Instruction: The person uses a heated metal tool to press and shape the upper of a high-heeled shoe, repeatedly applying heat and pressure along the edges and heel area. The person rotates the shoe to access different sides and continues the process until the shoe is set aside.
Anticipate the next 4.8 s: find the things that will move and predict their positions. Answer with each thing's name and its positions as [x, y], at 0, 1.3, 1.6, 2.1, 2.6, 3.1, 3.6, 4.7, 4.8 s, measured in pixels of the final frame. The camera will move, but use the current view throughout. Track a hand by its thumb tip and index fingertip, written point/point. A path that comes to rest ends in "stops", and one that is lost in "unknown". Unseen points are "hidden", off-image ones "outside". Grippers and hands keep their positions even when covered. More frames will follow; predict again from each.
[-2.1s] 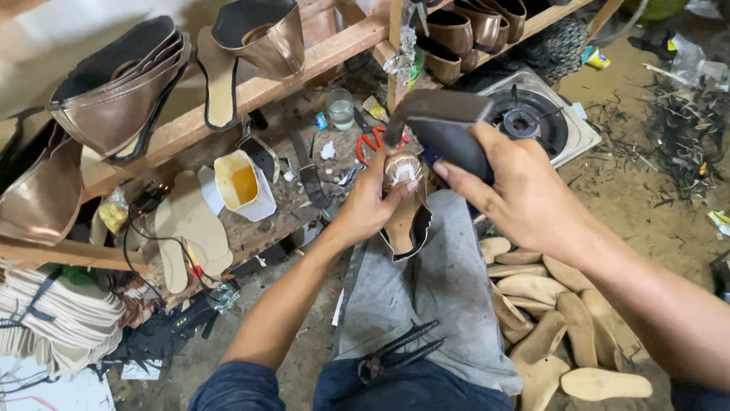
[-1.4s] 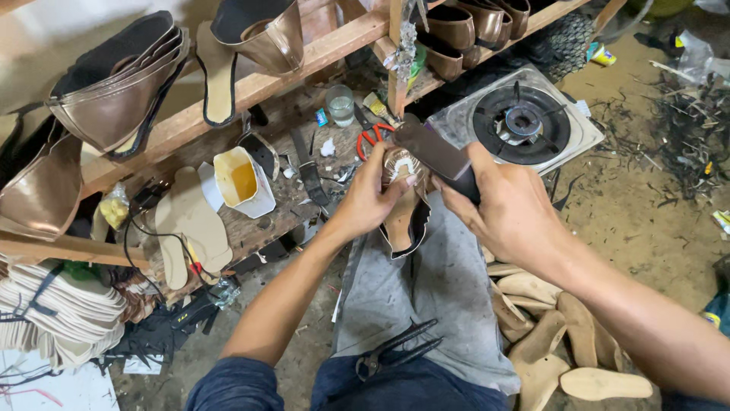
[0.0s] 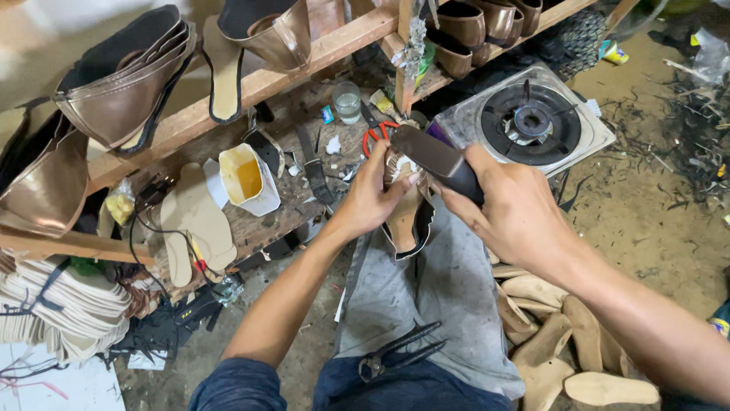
bronze shoe on a wooden last: [405, 208] [398, 207] [396, 207] [375, 204] [450, 267] [439, 261] [455, 240] [417, 241] [416, 237]
cobbler's hammer with black handle: [443, 163] [482, 185] [503, 193] [469, 351] [474, 364] stops
left hand: [413, 178]/[404, 149] [398, 183]/[389, 157] [395, 185]/[386, 160] [356, 167]/[370, 158] [418, 204]/[439, 161] [410, 158]/[464, 186] [396, 201]/[430, 198] [432, 225]/[417, 168] [427, 223]/[415, 170]
right hand: [443, 193]/[465, 175] [468, 192]/[465, 210] [486, 196]/[471, 212] [485, 351]/[470, 339] [477, 321]/[440, 285] [450, 326]/[477, 284] [440, 301]/[480, 271] [439, 251]/[449, 229] [401, 314]/[404, 300]

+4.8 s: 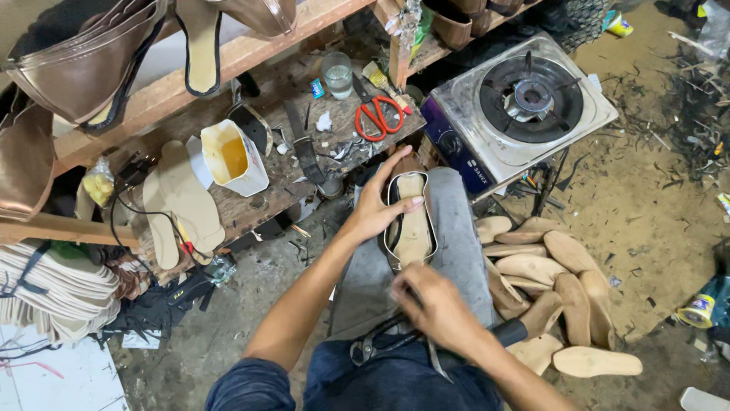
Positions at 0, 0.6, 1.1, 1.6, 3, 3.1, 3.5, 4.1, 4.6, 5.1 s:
bronze shoe on a wooden last: [411, 217] [412, 226] [414, 236] [424, 241] [433, 200] [431, 213] [421, 240] [399, 191] [424, 200] [418, 204]
black metal lasting pincers: [383, 339] [442, 267] [466, 213] [453, 254] [411, 353] [411, 353] [411, 353] [411, 353] [393, 348] [439, 252]
left hand: [421, 203]/[410, 147] [424, 208]/[420, 164] [422, 213]/[418, 170] [431, 238]/[434, 193] [428, 214]/[427, 170] [423, 230]/[421, 192] [419, 270]/[393, 224] [369, 212]/[351, 187] [409, 217]/[409, 185] [410, 218]/[424, 188]
right hand: [394, 295]/[397, 282] [452, 267]/[440, 264] [438, 219]/[458, 220] [450, 276]/[439, 258] [447, 219]/[454, 179] [444, 237]/[453, 204] [438, 268]/[448, 252] [417, 272]/[423, 252] [388, 362]/[399, 351] [443, 254]/[436, 247]

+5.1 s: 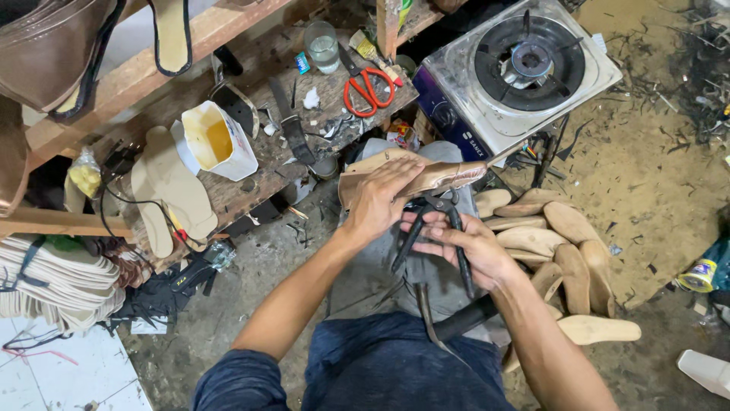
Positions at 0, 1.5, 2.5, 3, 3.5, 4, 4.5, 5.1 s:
bronze shoe on a wooden last: [413, 179] [416, 176] [414, 163] [412, 162] [415, 168] [414, 168] [414, 167] [414, 175]
black metal lasting pincers: [433, 228] [413, 219] [437, 192] [440, 186] [449, 185] [452, 182] [450, 183] [459, 190]
left hand: [405, 194]/[418, 162] [388, 208]/[396, 175] [411, 181]/[417, 146] [416, 172]/[421, 138] [420, 175]/[429, 144] [423, 173]/[433, 146] [426, 168]/[430, 144] [435, 171]/[428, 153]
right hand: [439, 230]/[431, 223] [411, 227]/[426, 225] [448, 215]/[448, 200] [455, 206]/[455, 196] [463, 210]/[463, 196] [469, 205]/[467, 193] [470, 204]/[466, 191] [458, 205]/[463, 200]

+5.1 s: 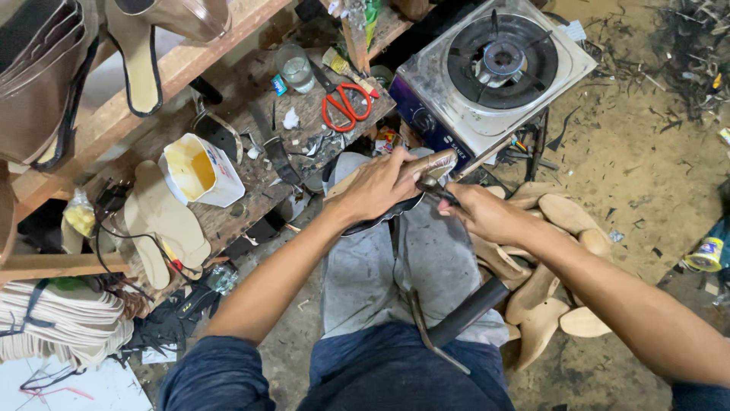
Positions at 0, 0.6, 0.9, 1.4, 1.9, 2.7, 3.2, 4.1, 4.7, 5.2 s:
cobbler's hammer with black handle: [457, 319] [457, 319] [483, 350] [577, 247] [452, 188] [432, 195] [401, 198] [397, 200] [441, 198] [475, 182]
black metal lasting pincers: [443, 194] [403, 324] [425, 309] stops
left hand: [417, 177]/[408, 160] [395, 215]/[401, 160] [390, 202]/[401, 155] [396, 199]/[408, 163] [394, 199]/[404, 164] [389, 197]/[375, 163] [364, 190]/[357, 159] [364, 192]/[357, 160] [364, 193]/[354, 164] [360, 196]/[353, 167]
right hand: [444, 209]/[449, 203] [470, 335]/[439, 305] [520, 370]/[486, 347] [525, 232]/[533, 212] [432, 211]/[439, 201] [421, 209]/[429, 203] [404, 219]/[408, 213] [402, 220]/[408, 215] [430, 203]/[432, 203] [460, 180]/[458, 191]

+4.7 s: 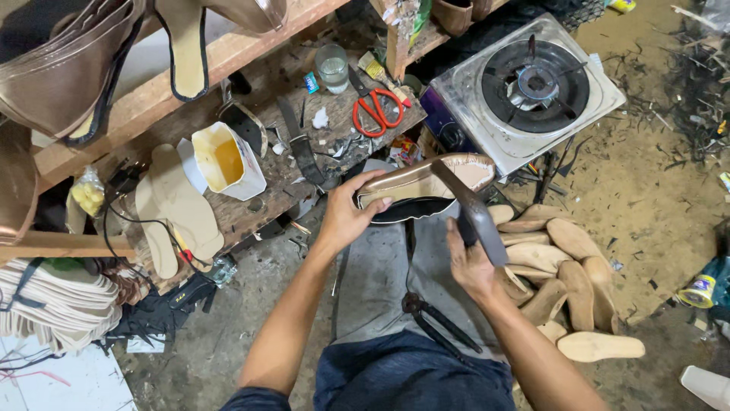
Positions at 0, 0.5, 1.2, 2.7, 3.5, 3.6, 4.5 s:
bronze shoe on a wooden last: [424, 186] [423, 189] [415, 219] [416, 188] [416, 177] stops
cobbler's hammer with black handle: [472, 217] [514, 206] [485, 352] stops
black metal lasting pincers: [435, 321] [435, 321] [435, 321] [430, 221] [431, 211] [447, 210] [468, 209]
left hand: [389, 202]/[382, 172] [384, 205]/[381, 175] [396, 246]/[381, 204] [397, 206]/[411, 182] [421, 184]/[422, 155] [419, 188]/[422, 156] [430, 189]/[432, 147]
right hand: [453, 219]/[454, 219] [489, 200]/[485, 211] [471, 334]/[477, 319] [423, 237]/[431, 232] [429, 229]/[440, 221] [452, 229]/[455, 212] [458, 214]/[467, 198]

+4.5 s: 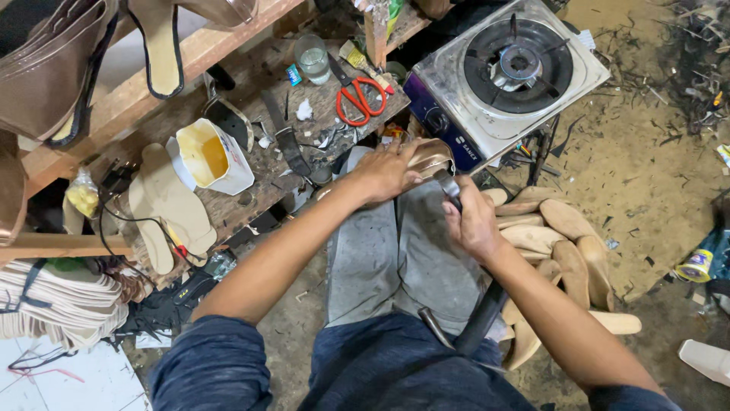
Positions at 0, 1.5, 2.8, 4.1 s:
bronze shoe on a wooden last: [407, 163] [399, 169] [402, 169] [409, 180]
cobbler's hammer with black handle: [478, 323] [478, 323] [478, 323] [505, 340]
black metal lasting pincers: [452, 192] [386, 212] [395, 213] [397, 310]
left hand: [417, 175]/[417, 133] [370, 211]/[381, 167] [378, 195]/[378, 162] [382, 217]/[378, 174]
right hand: [442, 197]/[450, 181] [381, 228]/[390, 214] [393, 224]/[408, 218] [537, 358]/[516, 332]

